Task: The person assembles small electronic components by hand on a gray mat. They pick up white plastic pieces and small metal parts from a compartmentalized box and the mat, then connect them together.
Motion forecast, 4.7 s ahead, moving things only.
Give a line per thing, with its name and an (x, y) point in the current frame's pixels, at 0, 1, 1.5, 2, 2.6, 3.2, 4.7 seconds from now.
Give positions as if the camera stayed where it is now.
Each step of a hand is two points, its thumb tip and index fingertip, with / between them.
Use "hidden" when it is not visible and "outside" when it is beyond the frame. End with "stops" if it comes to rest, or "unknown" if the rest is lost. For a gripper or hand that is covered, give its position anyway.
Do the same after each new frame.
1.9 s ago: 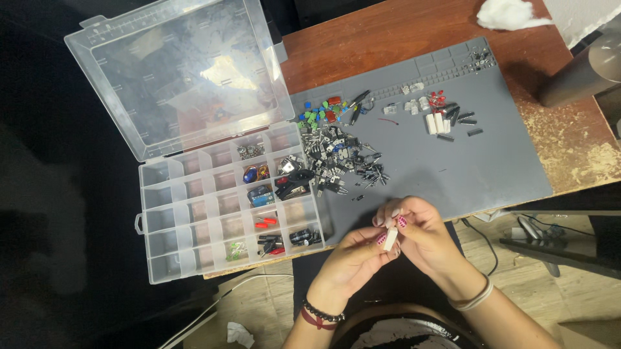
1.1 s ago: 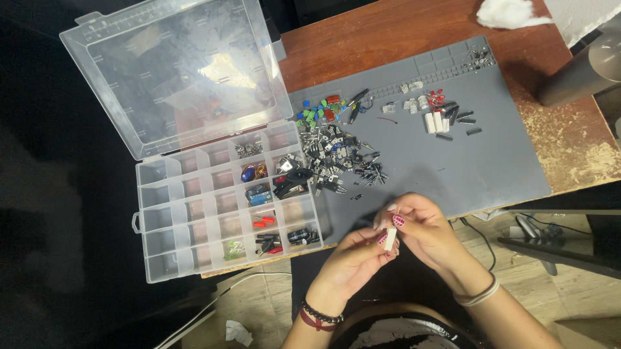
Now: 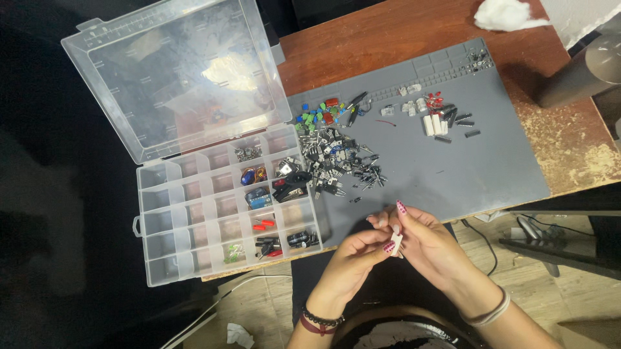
white ceramic resistor: (396, 243) (404, 205) (396, 219) (392, 221) (391, 225) (382, 222) (367, 225)
left hand: (393, 249)/(398, 240) (372, 227)/(381, 221) (387, 220)/(393, 209) (394, 223)/(397, 215) (389, 226)/(390, 221) (368, 217)/(386, 205) (357, 228)/(362, 216)
right hand: (399, 208)/(398, 232) (399, 216)/(396, 204) (392, 233)/(390, 213) (393, 232)/(391, 216) (388, 233)/(397, 243) (393, 234)/(383, 219) (376, 225)/(365, 241)

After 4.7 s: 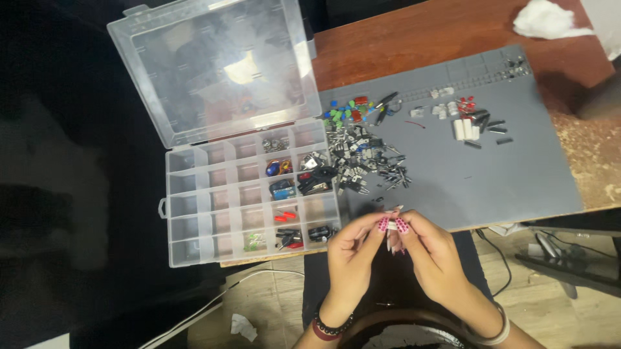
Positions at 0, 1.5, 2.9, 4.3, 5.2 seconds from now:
white ceramic resistor: (392, 225) (249, 224) (257, 223) stops
white ceramic resistor: (459, 130) (459, 130) (459, 130) (430, 211) (424, 216)
left hand: (383, 227)/(390, 215) (244, 223)/(252, 223) (431, 206)/(437, 204) (435, 214)/(435, 204) (427, 218)/(427, 210)
right hand: (402, 225)/(390, 240) (380, 221)/(369, 218) (460, 149)/(452, 123) (442, 210)/(443, 218) (460, 201)/(439, 220)

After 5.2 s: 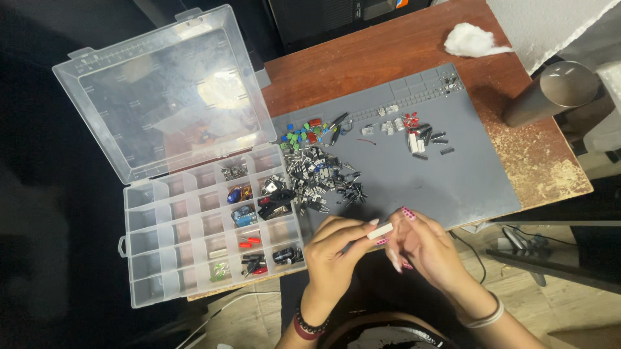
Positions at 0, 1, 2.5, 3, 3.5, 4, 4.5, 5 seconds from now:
white ceramic resistor: (379, 231) (377, 239) (367, 233) (395, 219) (377, 245) (377, 250) stops
left hand: (376, 235)/(375, 227) (370, 243)/(372, 233) (366, 238)/(362, 227) (366, 237)/(363, 214) (367, 236)/(378, 229) (368, 236)/(374, 227) (374, 237)/(383, 225) (370, 234)/(382, 225)
right hand: (407, 214)/(390, 234) (397, 224)/(397, 249) (381, 245)/(374, 226) (391, 228)/(383, 225) (386, 245)/(364, 232) (384, 252)/(365, 244) (391, 244)/(381, 264) (389, 250)/(365, 238)

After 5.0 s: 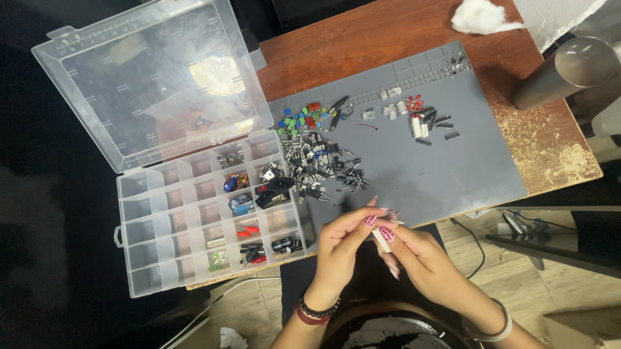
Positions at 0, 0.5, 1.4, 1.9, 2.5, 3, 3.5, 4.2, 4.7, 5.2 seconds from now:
white ceramic resistor: (381, 240) (384, 236) (380, 239) (382, 240) (387, 235) (395, 235) (391, 232) (391, 234) (375, 239) (326, 241)
left hand: (371, 222)/(383, 212) (364, 214)/(373, 211) (362, 217)/(374, 221) (362, 216)/(370, 222) (371, 227)/(404, 212) (391, 233)/(401, 210) (386, 231)/(390, 248) (379, 230)/(371, 253) (356, 239)/(359, 261) (313, 247)/(318, 231)
right hand: (389, 238)/(365, 226) (389, 231)/(391, 255) (385, 235)/(385, 253) (390, 235)/(382, 257) (398, 231)/(396, 244) (402, 227)/(403, 244) (396, 230)/(401, 237) (401, 227)/(392, 243) (375, 243)/(371, 243) (341, 234)/(336, 256)

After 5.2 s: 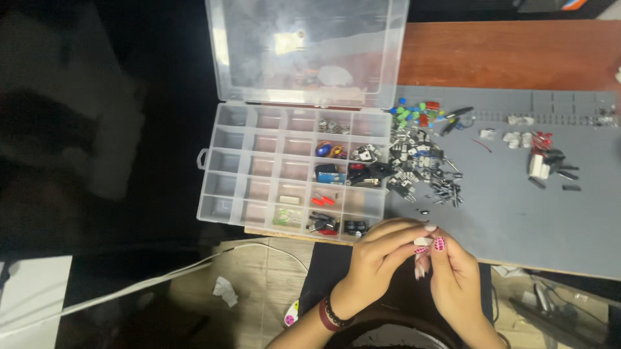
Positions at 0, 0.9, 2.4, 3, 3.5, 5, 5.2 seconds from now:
white ceramic resistor: (424, 241) (425, 236) (289, 185) hidden hidden (287, 195) (287, 195)
left hand: (415, 242)/(429, 229) (421, 238)/(431, 224) (447, 255)/(443, 248) (438, 237)/(434, 246) (432, 235)/(433, 238) (452, 216)/(461, 211) (452, 214)/(462, 209)
right hand: (438, 240)/(419, 259) (437, 245)/(428, 234) (295, 192)/(274, 171) (304, 200)/(293, 208) (295, 196)/(291, 205) (537, 182)/(551, 170) (530, 182)/(543, 154)

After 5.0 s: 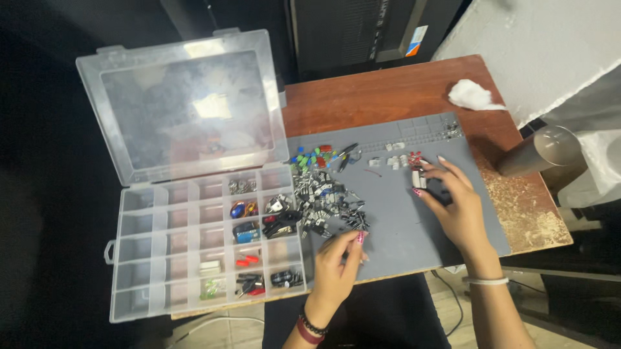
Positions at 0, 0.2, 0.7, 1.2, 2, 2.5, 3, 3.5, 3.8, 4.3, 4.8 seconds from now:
white ceramic resistor: (415, 178) (415, 178) (415, 178) (415, 178) (381, 209) (369, 223) (362, 228) (369, 229) stops
left hand: (359, 242)/(366, 235) (359, 240)/(367, 233) (362, 238)/(370, 234) (365, 238)/(371, 235) (356, 234)/(358, 217) (364, 237)/(369, 211) (351, 233)/(360, 228) (356, 236)/(366, 226) (354, 234)/(362, 226) (360, 236)/(370, 229) (357, 232)/(367, 229)
right hand: (419, 194)/(424, 181) (415, 194)/(416, 170) (424, 187)/(419, 174) (413, 185)/(428, 176) (391, 212)/(387, 214) (373, 232)/(373, 232) (362, 237)/(374, 220) (389, 221)/(375, 229) (382, 227)/(383, 224) (391, 219)/(386, 240) (391, 221)/(378, 232)

